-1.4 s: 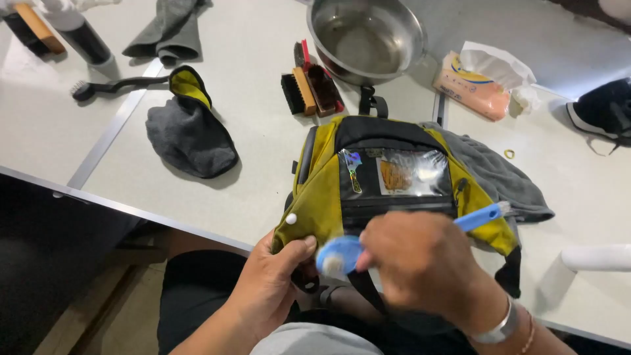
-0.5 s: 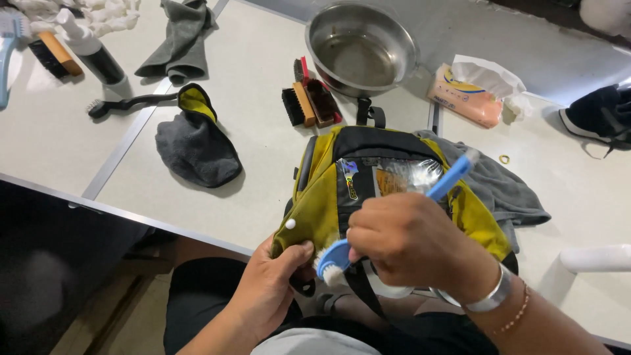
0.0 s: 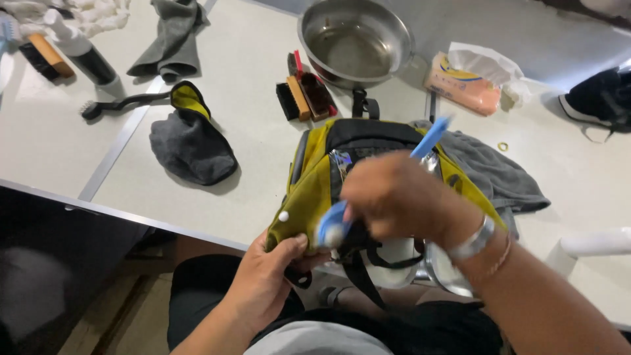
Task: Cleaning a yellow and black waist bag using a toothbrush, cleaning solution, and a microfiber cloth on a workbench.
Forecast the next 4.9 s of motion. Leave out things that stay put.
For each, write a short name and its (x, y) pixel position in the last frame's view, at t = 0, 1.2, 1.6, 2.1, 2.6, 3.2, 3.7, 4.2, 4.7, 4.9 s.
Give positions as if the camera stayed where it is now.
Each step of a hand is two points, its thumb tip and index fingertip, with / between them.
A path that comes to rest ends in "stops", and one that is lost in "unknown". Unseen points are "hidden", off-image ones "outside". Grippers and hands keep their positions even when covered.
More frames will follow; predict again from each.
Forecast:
blue scrubbing brush: (386, 182) (359, 197) (353, 213) (356, 231) (348, 227) (361, 236) (354, 253) (361, 244) (378, 233) (346, 262)
left hand: (304, 237)/(308, 223) (282, 278)/(302, 227) (272, 296)/(304, 237) (261, 296)/(303, 226) (259, 319)/(307, 255) (257, 321)/(296, 260) (267, 314)/(302, 229) (265, 316)/(301, 231) (256, 312)/(296, 225) (258, 324)/(298, 234)
right hand: (358, 201)/(364, 216) (327, 215)/(330, 230) (307, 243)/(314, 253) (298, 255)/(326, 267) (293, 242)/(318, 249) (311, 247)/(332, 257) (303, 263)/(317, 280) (321, 257)/(330, 268) (340, 234)/(346, 252) (301, 278)/(310, 291)

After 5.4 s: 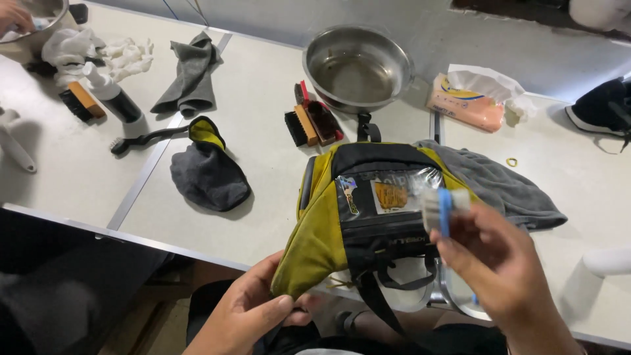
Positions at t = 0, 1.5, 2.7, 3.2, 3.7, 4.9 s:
blue scrubbing brush: (456, 242) (509, 227) (518, 223) (512, 229) stops
yellow and black waist bag: (389, 212) (389, 207) (387, 208) (387, 208) (379, 207) (364, 201)
white foam pump bottle: (608, 261) (608, 261) (608, 261) (608, 261) hidden (292, 276)
left hand: (290, 289)/(304, 254) (267, 239)/(276, 260) unknown
right hand: (438, 246)/(431, 221) (506, 276)/(507, 250) (519, 268)/(529, 251) (614, 274)/outside unknown

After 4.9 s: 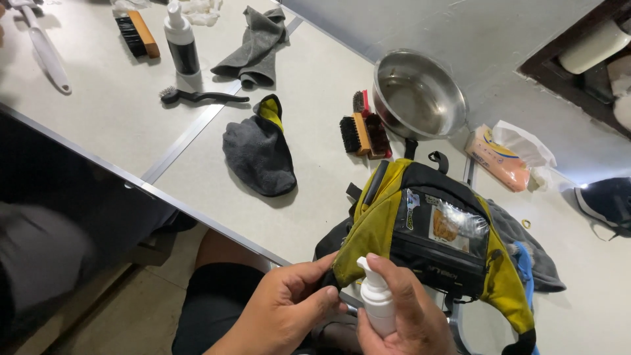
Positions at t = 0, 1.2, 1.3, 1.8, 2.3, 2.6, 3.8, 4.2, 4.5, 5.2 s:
blue scrubbing brush: (527, 276) (527, 276) (527, 276) (546, 281) (406, 291) (401, 283) (406, 316) (417, 314) (416, 316) (466, 294)
yellow and black waist bag: (439, 237) (415, 237) (414, 237) (439, 238) (443, 243) (442, 241) (438, 245) (440, 238) stops
white foam pump bottle: (378, 299) (618, 333) (618, 336) (599, 335) (578, 333) stops
right hand: (363, 318)/(370, 256) (599, 319)/outside (595, 322)/outside (540, 293)/(544, 284) (399, 286)/(389, 268) (389, 277)/(384, 255) (371, 292)/(365, 265) (386, 294)/(384, 267) (377, 293)/(372, 268) (429, 280)/(427, 261)

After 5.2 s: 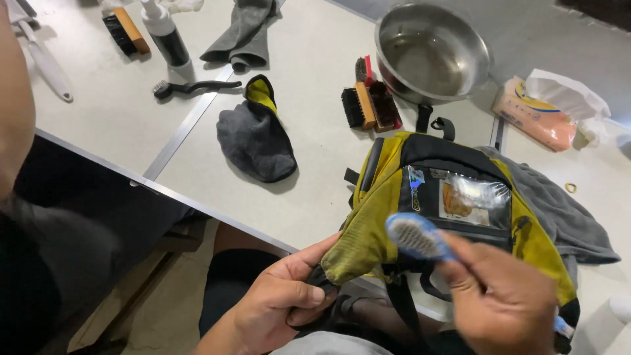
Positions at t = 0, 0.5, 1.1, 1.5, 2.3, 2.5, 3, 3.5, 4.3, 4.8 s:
blue scrubbing brush: (478, 276) (441, 229) (431, 243) (422, 224) (448, 204) (450, 222) (427, 231) (406, 219) (495, 171) (470, 197)
yellow and black waist bag: (456, 215) (444, 224) (446, 218) (449, 219) stops
left hand: (323, 297)/(350, 237) (329, 301)/(353, 244) (311, 307)/(357, 238) (294, 306)/(350, 242) (288, 305)/(354, 243) (286, 309)/(346, 248) (287, 305)/(335, 237) (292, 304)/(337, 241) (309, 293)/(330, 238) (352, 252)/(347, 228)
right hand: (438, 261)/(434, 241) (411, 247)/(405, 240) (356, 260)/(384, 289) (366, 233)/(374, 265) (381, 220)/(401, 251) (383, 228)/(406, 257) (375, 245)/(390, 269) (366, 228)/(379, 252) (421, 184)/(429, 206) (416, 201)/(425, 205)

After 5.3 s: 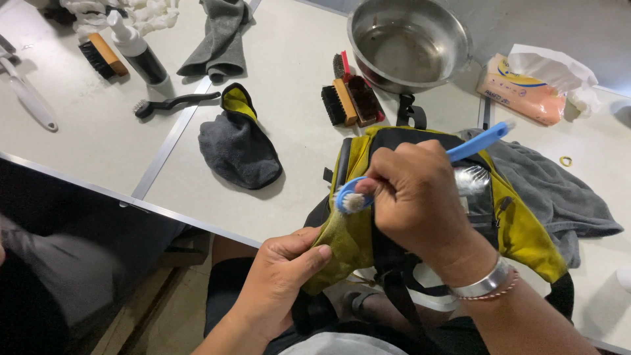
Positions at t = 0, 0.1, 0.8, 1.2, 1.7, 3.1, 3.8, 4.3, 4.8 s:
blue scrubbing brush: (426, 166) (406, 195) (409, 184) (403, 184) (425, 154) (388, 202) (396, 202) (410, 164) (402, 192)
left hand: (330, 248)/(345, 239) (331, 245)/(346, 237) (323, 246)/(344, 237) (316, 244)/(336, 230) (312, 247)/(336, 229) (303, 234)/(332, 217) (328, 258)/(322, 213) (328, 267)/(333, 217) (291, 300)/(322, 216)
right hand: (365, 177)/(385, 193) (351, 208)/(375, 229) (351, 213)/(370, 236) (358, 202)/(370, 230) (356, 193)/(369, 217) (332, 239)/(362, 262) (345, 227)/(366, 254) (355, 198)/(358, 225) (338, 220)/(351, 248)

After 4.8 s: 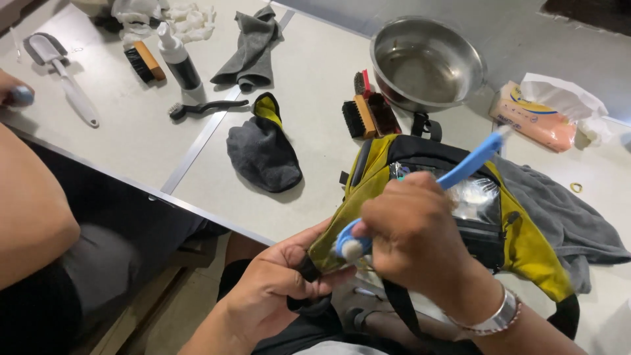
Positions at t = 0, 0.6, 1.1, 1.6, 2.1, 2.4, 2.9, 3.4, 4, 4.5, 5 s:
blue scrubbing brush: (424, 195) (431, 189) (390, 207) (525, 233) (509, 332) (467, 326) (466, 319) (437, 325) (411, 277) (405, 271) (417, 297)
yellow and black waist bag: (442, 212) (447, 210) (448, 205) (454, 209) (455, 207) (464, 211) (456, 212) (454, 213) (451, 217) (449, 212) (450, 210)
left hand: (313, 291)/(344, 217) (314, 292)/(345, 218) (311, 293)/(344, 212) (317, 267)/(330, 207) (334, 236)/(346, 239) (330, 229)/(335, 209) (357, 210)/(355, 208) (350, 219)/(350, 213) (350, 234)/(360, 224) (348, 229)/(363, 227) (343, 241)/(357, 217)
right hand: (362, 218)/(374, 244) (380, 214)/(387, 242) (345, 227)/(362, 256) (454, 235)/(455, 242) (480, 332)/(479, 294) (475, 328)/(469, 301) (473, 318)/(458, 282) (450, 343)/(434, 297) (408, 280)/(379, 227) (411, 278)/(380, 223) (414, 302)/(392, 253)

